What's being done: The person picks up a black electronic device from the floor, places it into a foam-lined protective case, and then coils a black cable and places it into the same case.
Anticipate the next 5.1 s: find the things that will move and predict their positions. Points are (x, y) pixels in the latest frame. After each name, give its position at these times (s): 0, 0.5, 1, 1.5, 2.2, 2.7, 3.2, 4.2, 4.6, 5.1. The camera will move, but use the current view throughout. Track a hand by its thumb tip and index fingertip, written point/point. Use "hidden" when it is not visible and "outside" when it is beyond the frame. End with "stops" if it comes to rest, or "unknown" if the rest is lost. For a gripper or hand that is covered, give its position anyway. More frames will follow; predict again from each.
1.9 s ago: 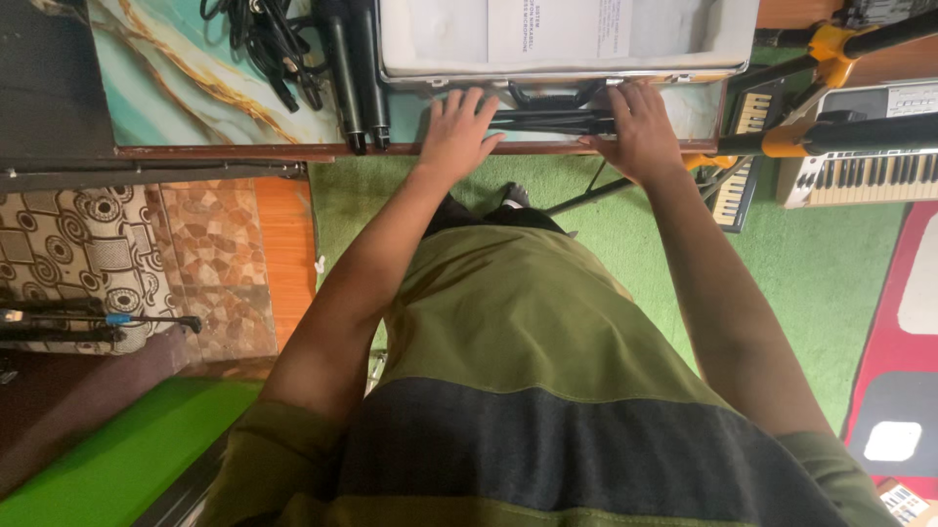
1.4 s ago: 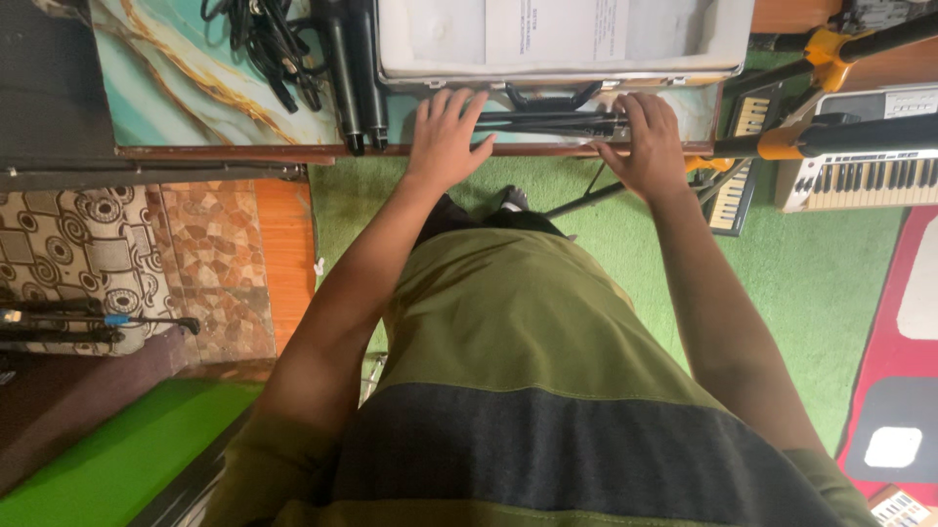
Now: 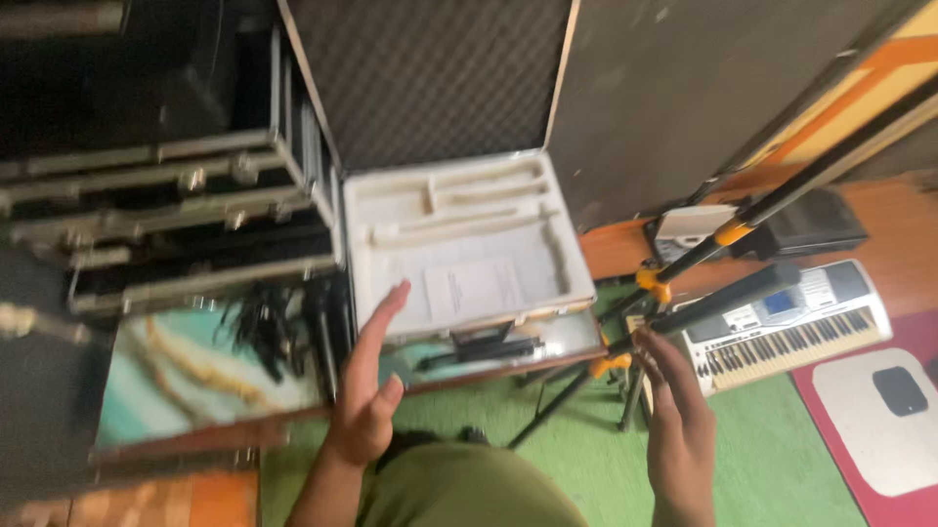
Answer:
left hand: (397, 375)/(400, 290) (487, 340)/(508, 290) (567, 353)/(597, 328) (628, 386)/(662, 389) (638, 474)/(682, 484) (653, 483)/(694, 496) outside outside outside outside
right hand: (661, 383)/(650, 338) (723, 497)/(734, 458) outside outside outside outside outside outside outside outside

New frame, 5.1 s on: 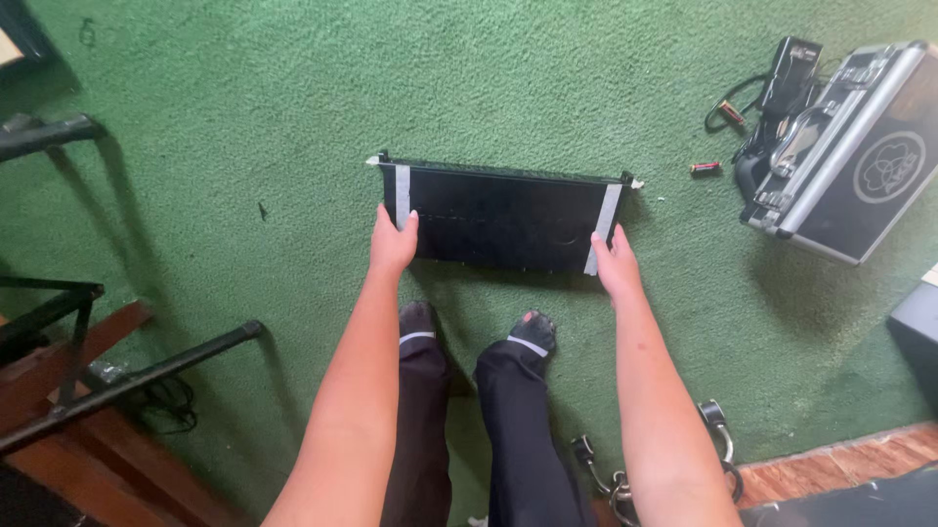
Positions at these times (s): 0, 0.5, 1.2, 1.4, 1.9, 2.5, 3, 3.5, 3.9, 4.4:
black rack-style electronic device with gray stripes: (506, 218) (502, 223) outside hidden hidden hidden hidden hidden outside outside
left hand: (414, 213)/(383, 197) (408, 214)/(386, 203) (278, 430)/(257, 408) outside unknown
right hand: (596, 233)/(617, 221) (603, 240)/(616, 218) (651, 388)/(650, 343) outside/(720, 453) unknown

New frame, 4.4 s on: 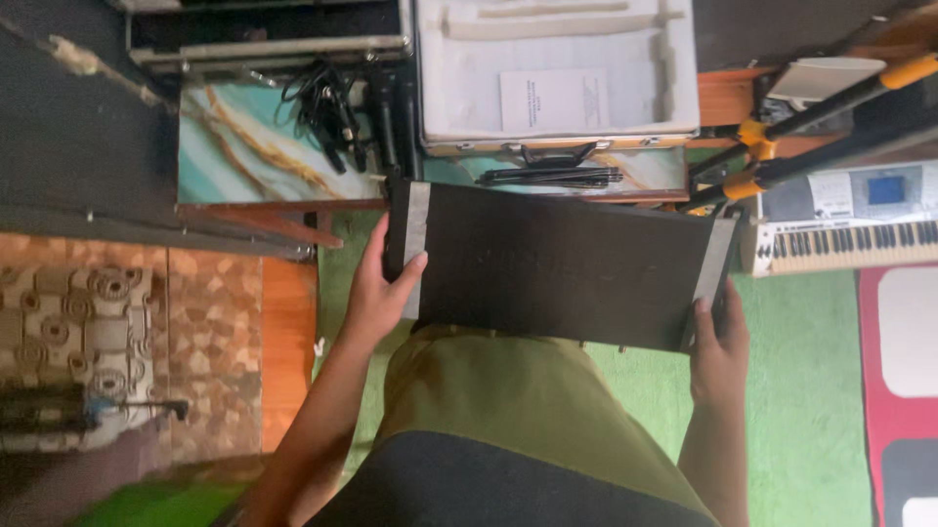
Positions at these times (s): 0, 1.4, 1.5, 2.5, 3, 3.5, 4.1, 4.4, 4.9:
black rack-style electronic device with gray stripes: (560, 265) (606, 100) (607, 93) (603, 60) (604, 61) (602, 61) (589, 70) stops
left hand: (422, 259)/(393, 214) (480, 88)/(460, 47) (485, 86)/(464, 49) (489, 55)/(464, 19) (493, 59)/(468, 22) (497, 60)/(469, 24) (523, 49)/outside stops
right hand: (703, 302)/(719, 273) (730, 130)/(748, 107) (732, 113)/(748, 90) (706, 86)/(731, 65) (703, 82)/(732, 62) (695, 78)/(730, 54) (648, 53)/(707, 12) (648, 50)/(702, 16) (647, 52)/(700, 17)

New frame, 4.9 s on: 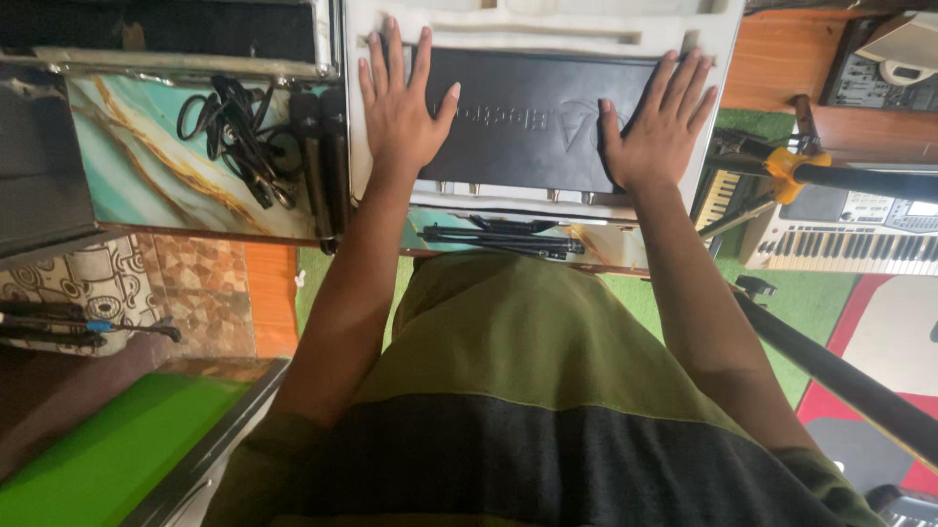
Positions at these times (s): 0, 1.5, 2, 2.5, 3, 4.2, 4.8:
black rack-style electronic device with gray stripes: (528, 120) (511, 195) stops
short black cable with silver XLR plug: (234, 129) (234, 129) (234, 129) (234, 129) (234, 129) (234, 129) (302, 118)
left hand: (453, 86)/(426, 27) (307, 363)/(299, 225) outside/(185, 420) outside outside (84, 451)/(54, 409) (180, 210)/(165, 187)
right hand: (605, 102)/(681, 51) (744, 304)/(748, 214) (631, 358)/(625, 281) (404, 419)/(377, 358) (309, 448)/(278, 404) (234, 369)/(215, 320) (204, 189)/(177, 168)

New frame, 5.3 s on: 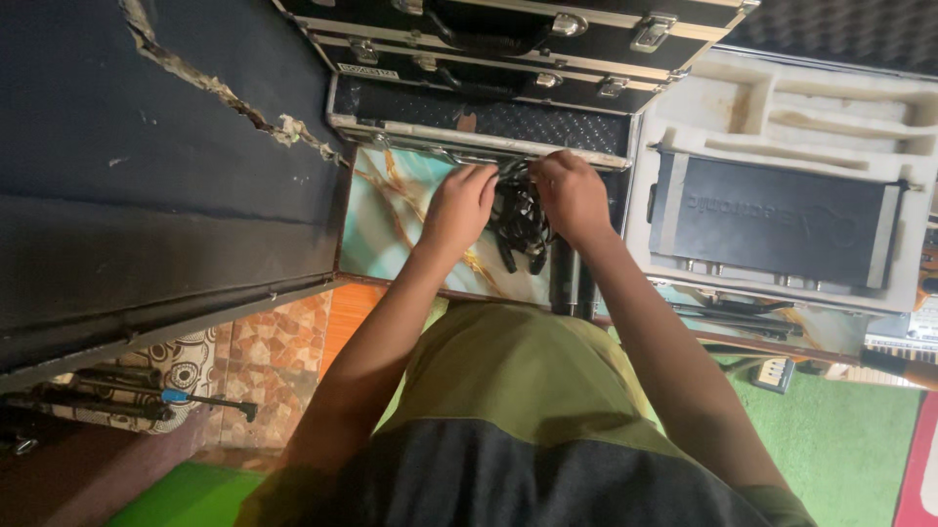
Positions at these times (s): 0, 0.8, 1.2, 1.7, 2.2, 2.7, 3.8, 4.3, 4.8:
short black cable with silver XLR plug: (517, 183) (646, 145) (770, 123) (922, 118) outside outside outside outside (929, 149)
left hand: (493, 181)/(494, 170) (618, 144)/(624, 122) (749, 116)/(769, 81) (905, 111)/outside outside outside outside/(937, 142) (908, 118)/(923, 135) (928, 217)/(915, 147)
right hand: (539, 178)/(535, 172) (683, 148)/(717, 94) (814, 120)/(835, 103) outside outside outside outside outside outside

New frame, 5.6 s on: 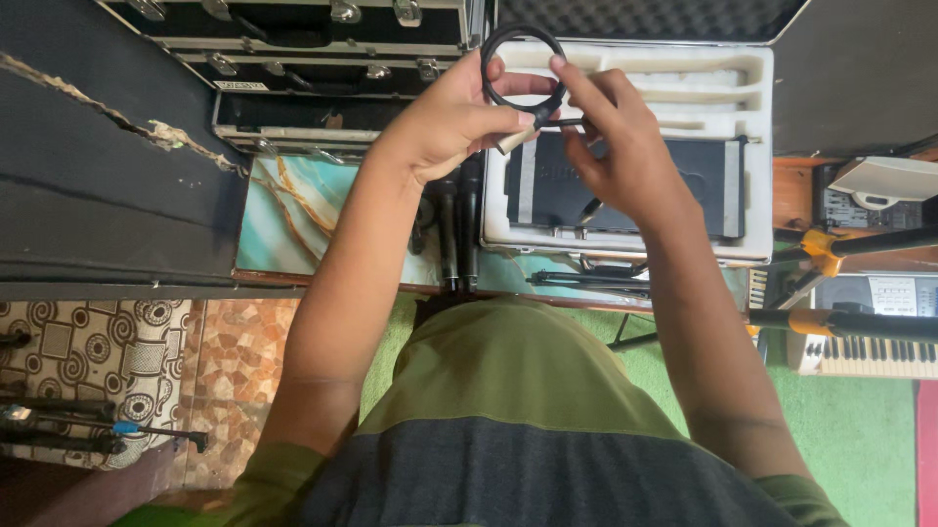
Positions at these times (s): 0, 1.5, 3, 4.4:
short black cable with silver XLR plug: (522, 69) (536, 122) (566, 93) (563, 96)
left hand: (523, 118)/(524, 68) (516, 111)/(536, 121) (526, 82)/(537, 85) (493, 152)/(489, 134)
right hand: (575, 140)/(560, 66) (574, 107)/(557, 74) (589, 93)/(583, 105) (586, 85)/(580, 100)

